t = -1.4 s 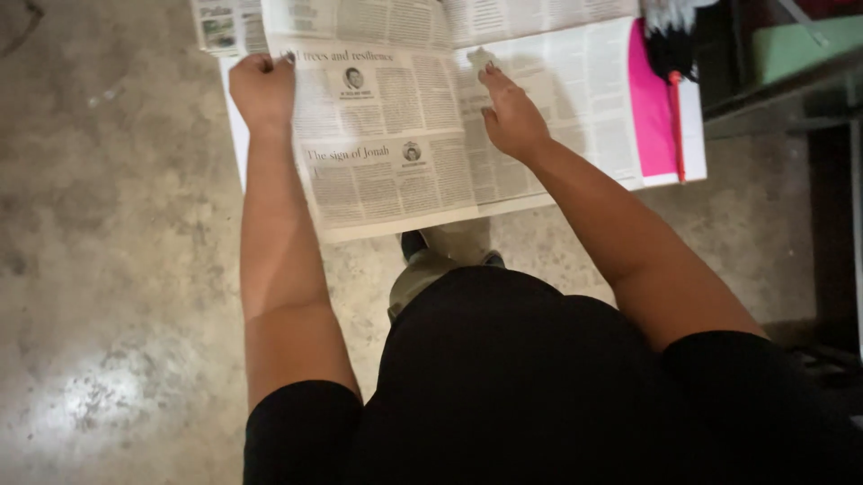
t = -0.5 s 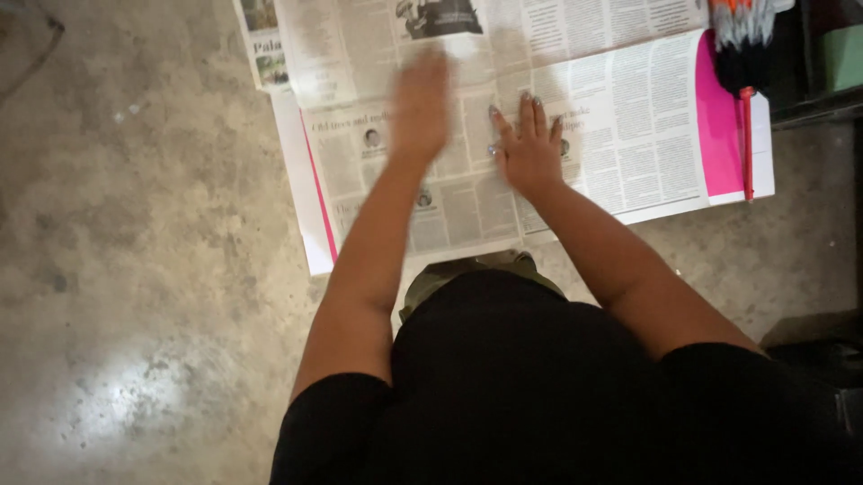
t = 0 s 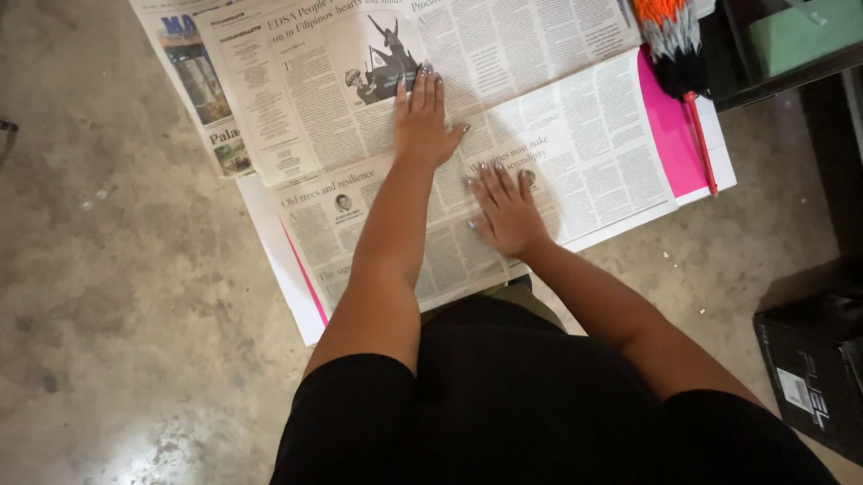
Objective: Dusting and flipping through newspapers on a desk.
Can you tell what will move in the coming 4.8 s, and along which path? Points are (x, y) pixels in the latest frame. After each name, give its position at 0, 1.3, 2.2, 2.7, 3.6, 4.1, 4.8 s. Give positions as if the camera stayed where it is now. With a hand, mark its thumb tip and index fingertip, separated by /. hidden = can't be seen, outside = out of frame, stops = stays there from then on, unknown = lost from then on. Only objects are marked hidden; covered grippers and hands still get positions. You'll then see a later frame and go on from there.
multicolored feather duster: (677, 57) (667, 65) (539, 220) (654, 174) (578, 186) (487, 232) (451, 240)
left hand: (465, 123)/(437, 81) (531, 274)/(526, 237) (528, 260)/(503, 223) (532, 262)/(508, 222) (556, 262)/(538, 241) (483, 297)/(478, 300) (453, 312)/(447, 311)
right hand: (472, 217)/(473, 178) (676, 150)/(689, 149) (584, 289)/(579, 279) (661, 250)/(667, 248) (579, 279)/(573, 267) (524, 261)/(518, 231) (516, 261)/(512, 226)

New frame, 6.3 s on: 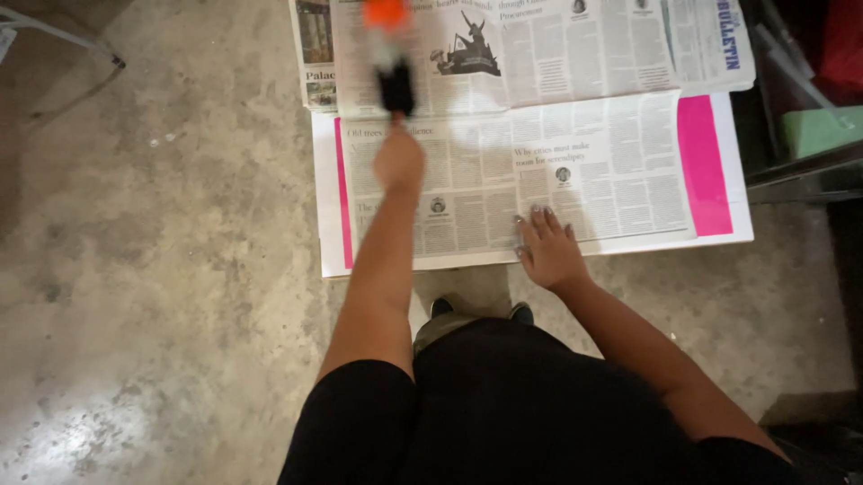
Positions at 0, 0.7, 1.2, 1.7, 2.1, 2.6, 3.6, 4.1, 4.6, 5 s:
multicolored feather duster: (392, 67) (474, 74) (553, 70) (609, 73) (565, 68) (518, 70) (353, 107) (512, 97) (715, 90) (703, 101)
left hand: (403, 141)/(397, 135) (471, 146)/(469, 150) (544, 136)/(537, 145) (586, 145)/(576, 150) (561, 141)/(551, 144) (518, 144)/(504, 139) (360, 172)/(352, 175) (518, 170)/(521, 164) (562, 256)/(571, 214) (570, 253)/(575, 208)
right hand: (520, 251)/(519, 218) (526, 238)/(528, 208) (597, 176)/(604, 140) (605, 166)/(610, 130) (605, 162)/(612, 127) (606, 170)/(613, 129) (605, 157)/(611, 126) (523, 196)/(515, 190) (698, 182)/(699, 176) (700, 171)/(709, 163)

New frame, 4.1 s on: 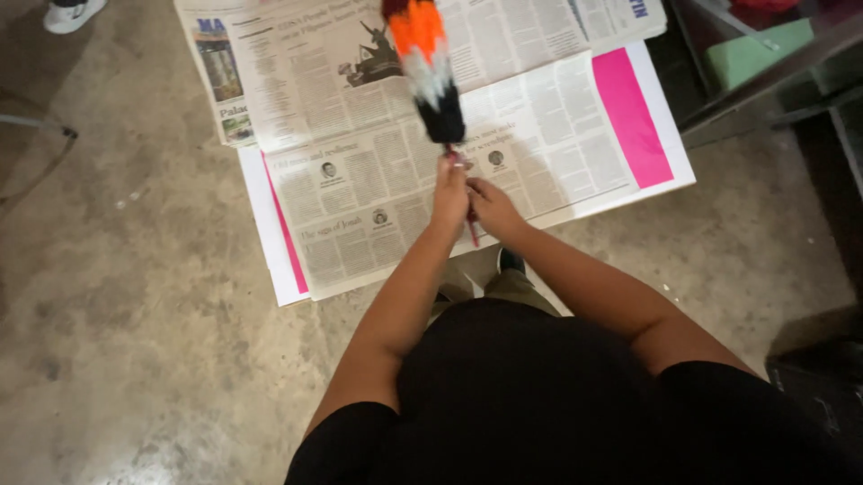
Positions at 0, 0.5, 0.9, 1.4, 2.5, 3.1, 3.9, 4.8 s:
multicolored feather duster: (437, 97) (631, 55) (625, 67) stops
open broadsheet newspaper: (431, 108) (431, 108) (431, 108) (431, 108) (439, 105) (452, 109) (442, 107) (438, 103)
left hand: (459, 165)/(462, 158) (517, 239)/(519, 197) (523, 235)/(521, 191) (524, 233)/(522, 192) (532, 167)/(523, 171) (406, 105)/(398, 111) (305, 178)/(286, 186) (441, 69)/(406, 33)
right hand: (467, 189)/(460, 185) (635, 145)/(635, 139) (637, 134)/(644, 125) (602, 130)/(611, 129) (596, 93)/(596, 90) (498, 109)/(501, 89) (487, 145)/(489, 109) (443, 198)/(435, 158)

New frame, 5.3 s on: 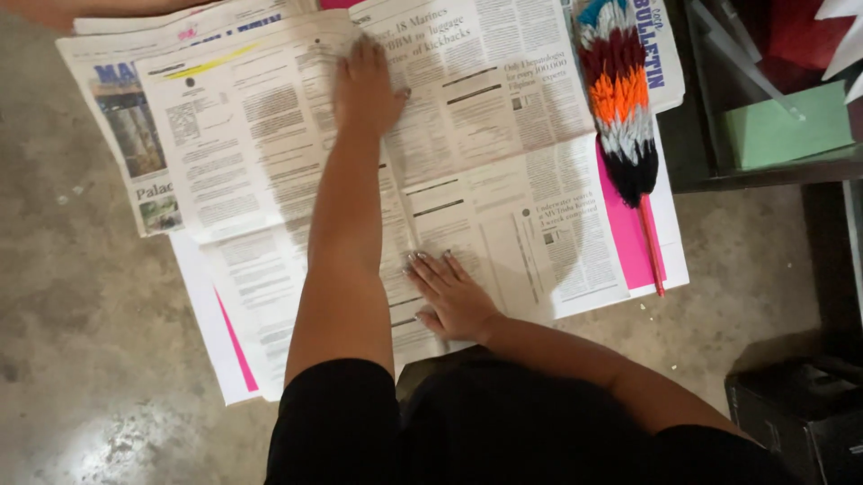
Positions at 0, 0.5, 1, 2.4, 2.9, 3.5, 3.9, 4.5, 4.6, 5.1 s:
multicolored feather duster: (630, 156) (630, 156) (630, 156) (604, 314) (639, 287) (450, 192) (607, 121) (608, 133) (606, 124) (424, 288)
left hand: (405, 89)/(372, 43) (428, 295)/(416, 259) (466, 328)/(453, 293) (478, 339)/(464, 302) (479, 338)/(464, 300) (484, 350)/(458, 289) (485, 350)/(459, 288) (484, 351)/(457, 290) (481, 348)/(456, 288) (441, 328)/(440, 316)
right hand: (419, 314)/(409, 266) (433, 314)/(420, 273) (627, 224)/(660, 201) (601, 363)/(605, 347) (642, 332)/(646, 322) (503, 245)/(507, 231) (597, 204)/(617, 181) (614, 206)/(631, 173) (610, 193)/(622, 172) (467, 362)/(460, 348)

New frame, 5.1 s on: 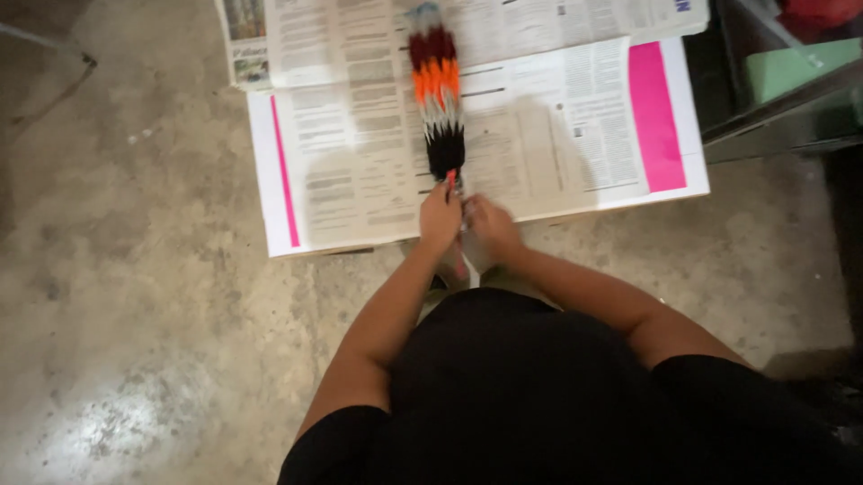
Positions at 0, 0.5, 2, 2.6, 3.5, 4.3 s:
multicolored feather duster: (444, 132) (359, 207) (328, 45) (302, 59) (607, 20) (687, 30)
left hand: (454, 192)/(453, 190) (367, 273)/(361, 265) (350, 120)/(333, 95) (321, 136)/(306, 119) (581, 158)/(579, 139) (589, 217)/(600, 181)
right hand: (474, 206)/(470, 200) (498, 168)/(498, 137) (494, 177)/(495, 141) (492, 176)/(493, 143) (610, 124)/(612, 117) (618, 117)/(632, 102)

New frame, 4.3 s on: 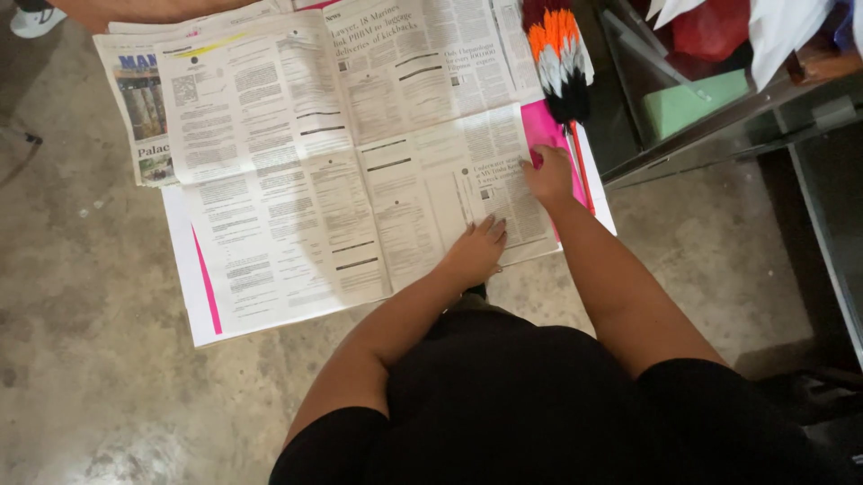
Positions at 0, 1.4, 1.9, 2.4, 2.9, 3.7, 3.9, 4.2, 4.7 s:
open broadsheet newspaper: (356, 147) (360, 153) (363, 152) (353, 161) (339, 146) (357, 125) (347, 117) stops
left hand: (496, 271)/(502, 234) (485, 288)/(474, 223) (498, 262)/(472, 211) (386, 110)/(374, 112) (229, 133)/(234, 141) (206, 169)/(197, 165) (274, 121)/(272, 82) (347, 79)/(322, 43) (348, 50)/(325, 10)
right hand: (521, 167)/(532, 150) (524, 163)/(526, 155) (516, 144)/(518, 143) (410, 163)/(399, 159) (376, 140)/(369, 119) (358, 156)/(344, 128) (354, 161)/(342, 127) (339, 168)/(333, 130) (339, 169)/(337, 130)

